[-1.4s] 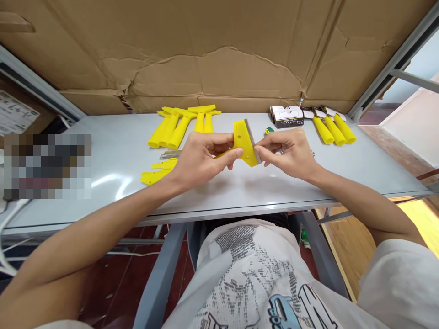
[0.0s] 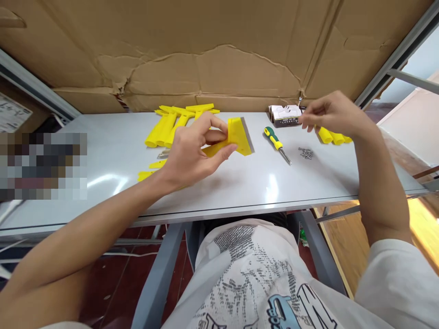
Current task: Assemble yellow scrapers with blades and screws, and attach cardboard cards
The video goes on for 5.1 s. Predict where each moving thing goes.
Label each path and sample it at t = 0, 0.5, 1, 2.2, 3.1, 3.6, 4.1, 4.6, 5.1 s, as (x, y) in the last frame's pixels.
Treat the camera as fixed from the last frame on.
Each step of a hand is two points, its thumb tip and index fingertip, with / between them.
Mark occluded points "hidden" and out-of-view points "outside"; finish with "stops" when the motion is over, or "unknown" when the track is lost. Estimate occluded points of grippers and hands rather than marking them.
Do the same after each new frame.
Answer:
yellow scraper with blade: (230, 140) (209, 156) (208, 159) (206, 159) (212, 160) (211, 159) (209, 159) (217, 159) (202, 136)
left hand: (237, 149)/(230, 138) (235, 165)/(232, 170) (241, 175)/(235, 176) (241, 177)/(234, 181) (241, 176)/(235, 181) (234, 168)/(240, 170) (240, 181)/(240, 186) (237, 168)/(239, 171) (214, 112)/(202, 104)
right hand: (295, 122)/(300, 126) (299, 148)/(302, 148) (269, 136)/(269, 133) (265, 138)/(263, 133) (253, 159)/(249, 161) (259, 158)/(248, 154) (259, 158)/(252, 160) (259, 152)/(263, 141) (303, 147)/(304, 146)

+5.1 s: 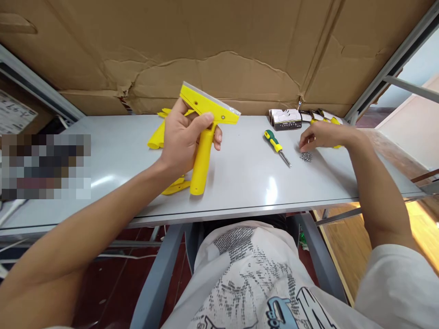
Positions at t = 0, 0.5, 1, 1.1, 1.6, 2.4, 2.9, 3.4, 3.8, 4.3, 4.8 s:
yellow scraper with blade: (205, 139) (218, 161) (225, 182) (226, 181) (226, 182) (226, 182) (227, 182) (228, 176) (228, 173) (235, 171) (226, 162)
small metal nut: hidden (293, 146) (254, 163) (254, 164) (253, 165) (253, 164) (255, 166) (256, 164) hidden hidden hidden
left hand: (217, 116)/(206, 108) (238, 137)/(228, 132) (254, 160)/(244, 153) (256, 163)/(244, 155) (258, 163)/(246, 156) (258, 162)/(245, 155) (257, 165)/(247, 156) (256, 159)/(248, 152) (260, 160)/(247, 155) (258, 177)/(250, 174) (245, 161)/(242, 165)
right hand: (303, 150)/(304, 149) (298, 148)/(296, 149) (263, 168)/(262, 170) (261, 168)/(260, 169) (255, 167)/(256, 166) (256, 168)/(256, 166) (257, 163)/(256, 143) (252, 181)/(249, 152) (255, 174)/(254, 152) (259, 174)/(252, 172) (260, 163)/(246, 163)

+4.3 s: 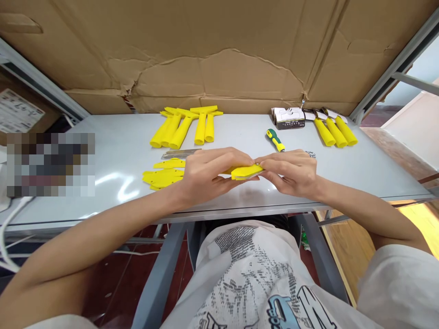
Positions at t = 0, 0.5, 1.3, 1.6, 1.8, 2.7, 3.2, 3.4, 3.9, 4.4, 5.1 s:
yellow scraper with blade: (237, 171) (228, 162) (222, 167) (222, 166) (220, 166) (226, 165) (227, 162) (223, 163) stops
green and yellow screwdriver: (279, 144) (279, 144) (284, 122) (270, 131) (269, 132) (256, 132) (263, 129) stops
left hand: (260, 177)/(251, 174) (247, 161)/(244, 165) (246, 171)/(244, 180) (247, 171)/(245, 181) (247, 171)/(246, 179) (249, 167)/(245, 171) (251, 166)/(247, 172) (248, 164)/(247, 169) stops
right hand: (260, 174)/(254, 172) (262, 163)/(247, 163) (280, 118)/(284, 92) (267, 131)/(277, 97) (268, 130)/(278, 98) (264, 131)/(266, 97) (273, 107)/(276, 100) (281, 108)/(282, 99) (286, 117)/(280, 96) unknown

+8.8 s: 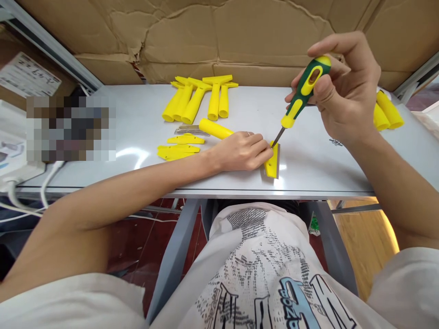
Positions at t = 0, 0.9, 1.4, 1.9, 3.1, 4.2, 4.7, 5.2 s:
green and yellow screwdriver: (299, 102) (299, 103) (297, 102) (299, 103) (302, 104) (347, 111) (357, 112) (348, 111)
left hand: (267, 147)/(261, 154) (268, 146)/(262, 152) (268, 145)/(261, 151) (267, 145)/(261, 152) (267, 147)/(261, 153) (260, 141)/(270, 141) (260, 139)/(276, 133) (262, 137)/(273, 133)
right hand: (317, 87)/(311, 52) (300, 87)/(302, 67) (310, 90)/(301, 56) (314, 84)/(303, 60) (319, 95)/(304, 66) unknown

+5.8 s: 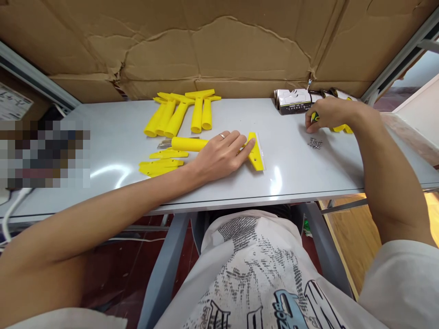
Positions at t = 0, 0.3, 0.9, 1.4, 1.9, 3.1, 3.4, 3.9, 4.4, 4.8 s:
green and yellow screwdriver: (316, 116) (314, 113) (281, 132) (282, 141) (277, 143) (278, 144) (286, 136) (327, 104) (329, 102) (329, 101)
small metal screw: hidden (305, 126) (261, 140) (256, 150) (254, 151) (252, 150) (255, 140) hidden hidden hidden
right hand: (310, 128)/(311, 125) (306, 126)/(309, 123) (265, 134)/(268, 138) (259, 147)/(257, 153) (257, 147)/(256, 153) (256, 149)/(253, 155) (261, 141)/(262, 147) (322, 61)/(326, 79) (332, 51)/(332, 75) (330, 50)/(332, 77)

